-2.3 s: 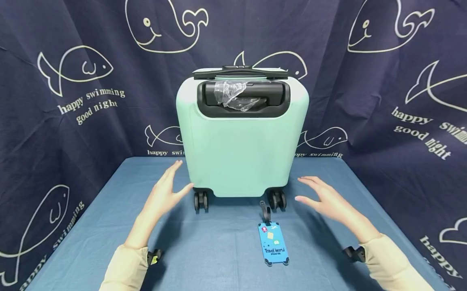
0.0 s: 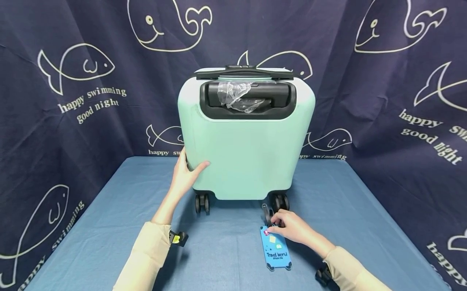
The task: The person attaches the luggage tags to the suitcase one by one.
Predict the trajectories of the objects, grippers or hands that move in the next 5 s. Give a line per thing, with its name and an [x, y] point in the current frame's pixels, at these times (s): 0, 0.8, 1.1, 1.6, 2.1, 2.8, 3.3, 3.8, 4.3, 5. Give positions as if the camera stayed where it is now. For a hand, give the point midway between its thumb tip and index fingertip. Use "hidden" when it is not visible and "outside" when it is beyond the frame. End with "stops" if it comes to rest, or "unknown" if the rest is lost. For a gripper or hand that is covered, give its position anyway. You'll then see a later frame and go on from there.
blue luggage tag with black strap: [276, 247] [277, 249] [277, 248] [277, 246] [280, 247] [284, 247] [285, 245] [284, 234] [288, 227] [289, 218]
right hand: [274, 229] [277, 228] [278, 227] [276, 226] [278, 226] [281, 225] [282, 223] [286, 217] [291, 209] [294, 200]

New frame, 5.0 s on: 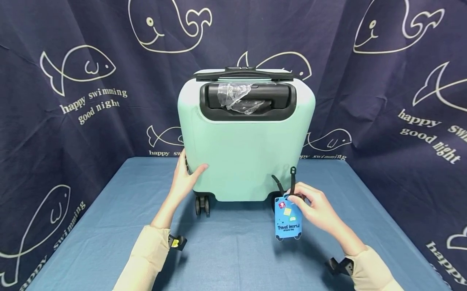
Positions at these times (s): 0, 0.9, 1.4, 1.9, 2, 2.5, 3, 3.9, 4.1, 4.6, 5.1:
blue luggage tag with black strap: [288, 217] [287, 203] [287, 195] [290, 188] [290, 186] [292, 170] [294, 154] [305, 124] [303, 118] [293, 104] [282, 99]
right hand: [293, 199] [293, 184] [295, 176] [301, 171] [301, 169] [303, 150] [304, 129] [306, 94] [302, 87] [287, 76] [272, 73]

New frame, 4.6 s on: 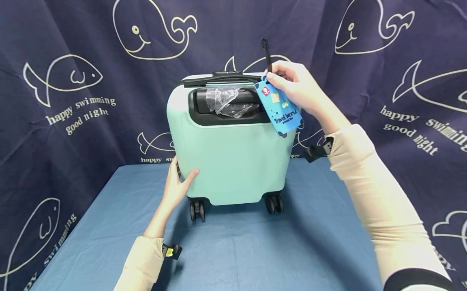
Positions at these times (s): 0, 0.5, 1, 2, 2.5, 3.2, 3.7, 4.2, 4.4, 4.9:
blue luggage tag with black strap: [279, 106] [269, 102] [264, 101] [259, 96] [257, 92] stops
left hand: [191, 161] [189, 163] [189, 164] [189, 164] [188, 164] [188, 166] [182, 163] [170, 149] [167, 143] [164, 127]
right hand: [271, 79] [258, 77] [253, 76] [249, 72] stops

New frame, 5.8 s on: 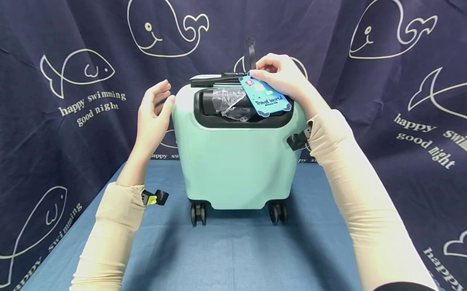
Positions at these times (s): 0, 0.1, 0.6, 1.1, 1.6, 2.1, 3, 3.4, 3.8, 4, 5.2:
left hand: [174, 90] [178, 85] [200, 77] [217, 72] [234, 58] [246, 65] [246, 69] [246, 67] [245, 65] [244, 65] [241, 67]

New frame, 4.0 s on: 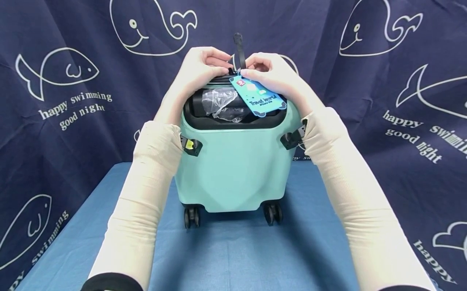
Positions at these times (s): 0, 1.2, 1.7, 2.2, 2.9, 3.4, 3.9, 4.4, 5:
right hand: [246, 71] [247, 71] [249, 71] [250, 68] [251, 64] [252, 64] [254, 60] [255, 59] [252, 52]

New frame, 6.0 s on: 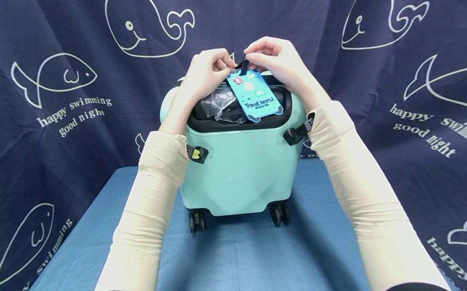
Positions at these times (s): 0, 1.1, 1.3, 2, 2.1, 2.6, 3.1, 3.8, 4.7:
right hand: [251, 54] [246, 56] [246, 55] [246, 58] [245, 58] [245, 57] [243, 54] [241, 59] [241, 59]

